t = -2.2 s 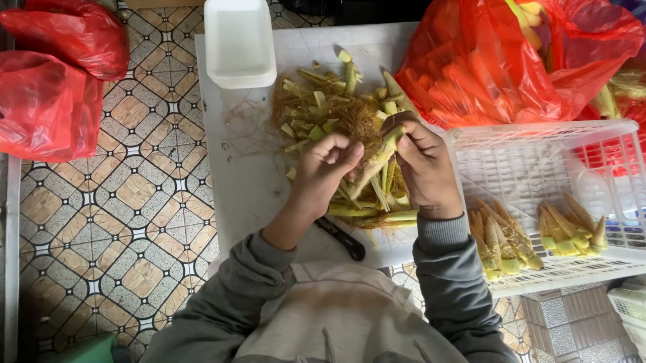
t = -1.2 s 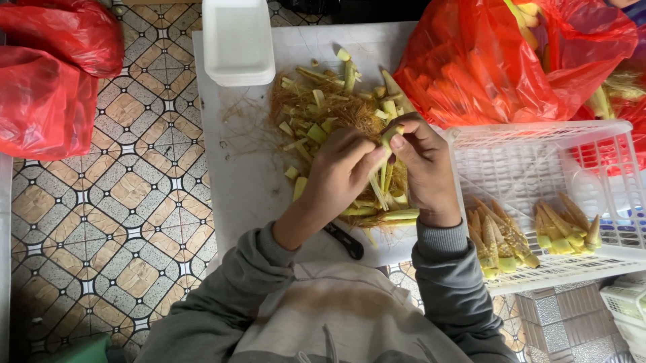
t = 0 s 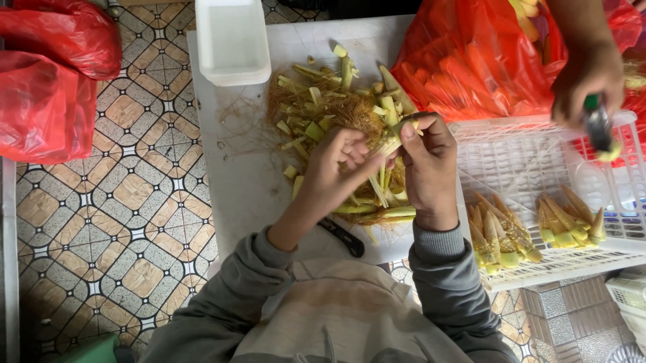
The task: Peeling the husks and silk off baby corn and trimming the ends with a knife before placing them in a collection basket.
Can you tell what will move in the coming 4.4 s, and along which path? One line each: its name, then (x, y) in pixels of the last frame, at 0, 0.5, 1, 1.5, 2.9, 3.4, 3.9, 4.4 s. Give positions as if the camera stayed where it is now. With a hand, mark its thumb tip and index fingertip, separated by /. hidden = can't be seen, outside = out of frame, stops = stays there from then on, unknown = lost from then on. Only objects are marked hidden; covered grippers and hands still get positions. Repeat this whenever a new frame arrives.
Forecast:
baby corn cob with green stem end: (388, 148) (385, 148) (366, 129) (376, 129) (394, 141) (407, 140) (405, 159) (413, 150)
left hand: (382, 163)/(368, 145) (366, 148)/(367, 155) (374, 158)/(361, 140) (330, 138)/(343, 139) (364, 163)/(363, 162) (334, 152)/(347, 156) (365, 169)/(363, 176) (336, 137)/(343, 158)
right hand: (406, 127)/(409, 131) (401, 128)/(401, 138) (403, 119)/(402, 131) (419, 119)/(414, 134) (434, 127)/(434, 135) (453, 131)/(451, 136) (438, 145)/(445, 146) (457, 137)/(456, 140)

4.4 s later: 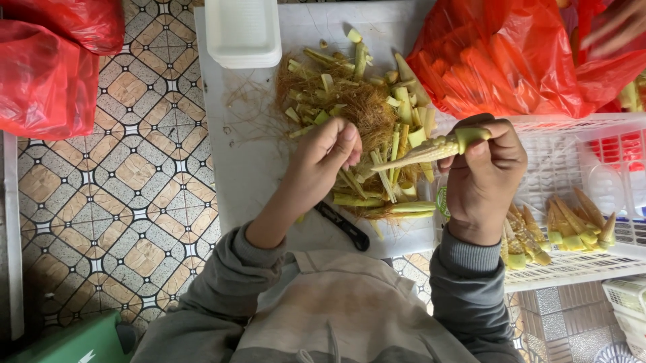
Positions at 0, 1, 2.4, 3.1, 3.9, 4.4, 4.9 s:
baby corn cob with green stem end: (431, 149) (429, 146) (432, 152) (478, 115) (437, 127) (435, 132) (438, 126)
left hand: (351, 133)/(357, 154) (367, 152)/(363, 163) (380, 177)/(380, 186) (357, 113)/(388, 107) (386, 121)/(374, 131) (408, 137)/(389, 147) (410, 140)/(409, 127)
right hand: (480, 138)/(477, 141) (473, 134)/(471, 140) (471, 135)/(469, 139) (528, 115)/(524, 118) (476, 114)/(477, 98) (471, 119)/(471, 103) (480, 115)/(484, 117)

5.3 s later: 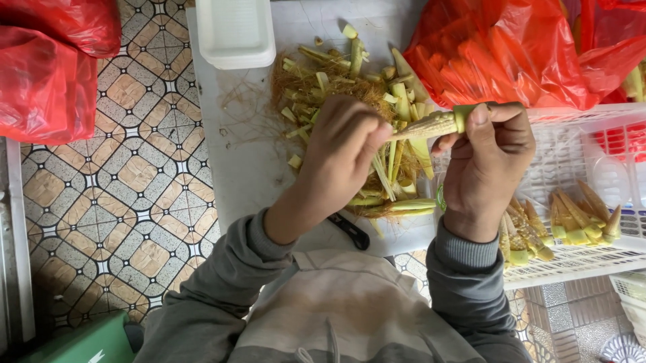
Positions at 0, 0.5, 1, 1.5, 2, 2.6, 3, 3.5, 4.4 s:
baby corn cob with green stem end: (436, 124) (432, 130) (435, 126) (429, 123) (431, 123) (455, 118) (459, 127) (459, 132) (460, 140)
left hand: (390, 131)/(374, 138) (391, 134)/(385, 144) (380, 132)/(388, 130) (396, 131)/(398, 131) (428, 142)/(416, 132) (402, 162)/(400, 144) (415, 155)/(422, 154) (411, 157)/(409, 142) (404, 162)/(394, 159)
right hand: (478, 110)/(482, 120) (472, 111)/(476, 123) (477, 109)/(478, 120) (470, 109)/(471, 120) (475, 103)/(476, 124) (513, 102)/(501, 119) (517, 110)/(507, 121) (518, 112)/(502, 122) (509, 125)/(507, 131)

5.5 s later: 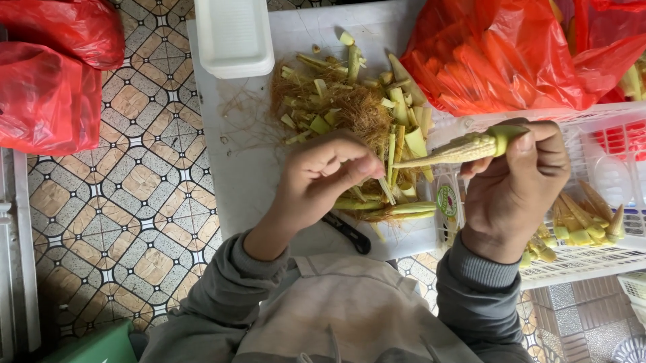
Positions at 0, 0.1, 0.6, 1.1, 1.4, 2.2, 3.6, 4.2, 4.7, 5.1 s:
baby corn cob with green stem end: (461, 149) (463, 150) (448, 169) (445, 167) (471, 152) (440, 155) (443, 203) (435, 193) (434, 168) (439, 161)
left hand: (370, 165)/(377, 170) (363, 156)/(383, 151) (394, 188)/(391, 192) (414, 202)/(401, 190) (381, 162)/(373, 172) (386, 142)/(387, 144) (392, 207)/(393, 209) (413, 207)/(401, 204) (385, 171)/(390, 157) (377, 195)/(372, 186)
right hand: (520, 136)/(511, 140) (524, 137)/(513, 143) (485, 156)/(498, 149) (488, 153)/(494, 149) (521, 144)/(531, 142) (485, 137)/(489, 126) (485, 186)/(477, 168) (469, 177)/(467, 161) (479, 151)/(489, 143) (489, 137)/(491, 146)

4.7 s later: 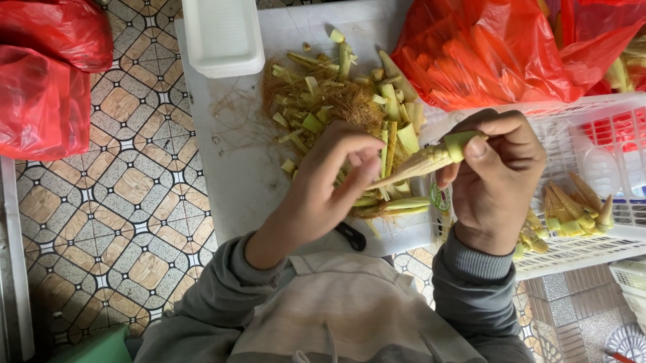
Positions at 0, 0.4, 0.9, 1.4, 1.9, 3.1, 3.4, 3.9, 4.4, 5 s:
baby corn cob with green stem end: (425, 160) (430, 153) (433, 150) (427, 148) (419, 151) (389, 143) (376, 140) (349, 134) (253, 140) (269, 135)
black-handled knife: (343, 230) (343, 230) (343, 230) (343, 230) (343, 230) (343, 230) (343, 230) (343, 230) (318, 216) (379, 180)
left hand: (376, 165)/(381, 151) (369, 188)/(363, 179) (382, 169)/(381, 164) (374, 185)/(358, 158) (360, 177)/(357, 168) (375, 159)/(382, 147) (360, 147)/(379, 140) (330, 147)/(345, 130) (246, 151)/(243, 108) (260, 144)/(259, 101)
right hand: (468, 142)/(478, 133) (478, 127)/(480, 136) (481, 125)/(481, 139) (479, 122)/(481, 134) (465, 126)/(469, 136) (487, 110)/(448, 111) (403, 139)/(443, 90) (385, 146)/(377, 143) (340, 231)/(342, 218) (398, 176)/(384, 178)

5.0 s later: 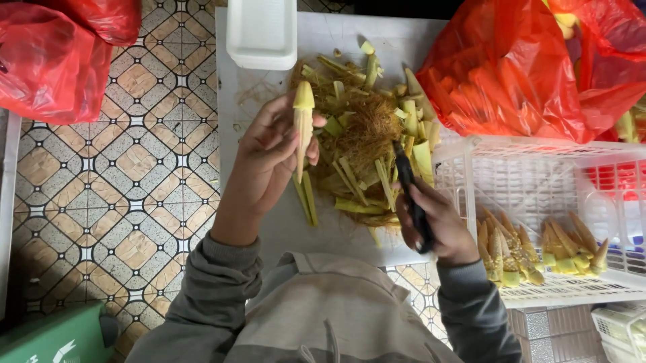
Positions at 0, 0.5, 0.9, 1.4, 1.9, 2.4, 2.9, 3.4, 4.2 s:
baby corn cob with green stem end: (303, 126) (373, 169) (383, 182) (385, 181) (383, 186) (387, 189) (388, 189) (397, 190) (403, 158)
black-handled knife: (407, 182) (432, 188) (429, 186) (430, 189) (429, 196) (431, 199) (434, 198) (517, 194) (439, 186)
left hand: (294, 133)/(298, 92) (365, 168)/(390, 135) (373, 171)/(414, 154) (375, 177)/(403, 146) (371, 180)/(406, 151) (377, 182)/(415, 160) (379, 182)/(413, 160) (389, 186)/(419, 156) (400, 180)/(396, 140)
right hand: (412, 188)/(397, 188) (440, 200)/(443, 178) (441, 195)/(448, 179) (441, 199)/(449, 183) (440, 208)/(444, 191) (439, 212)/(447, 203) (439, 210)/(445, 193) (462, 208)/(471, 200) (440, 190)/(436, 175)

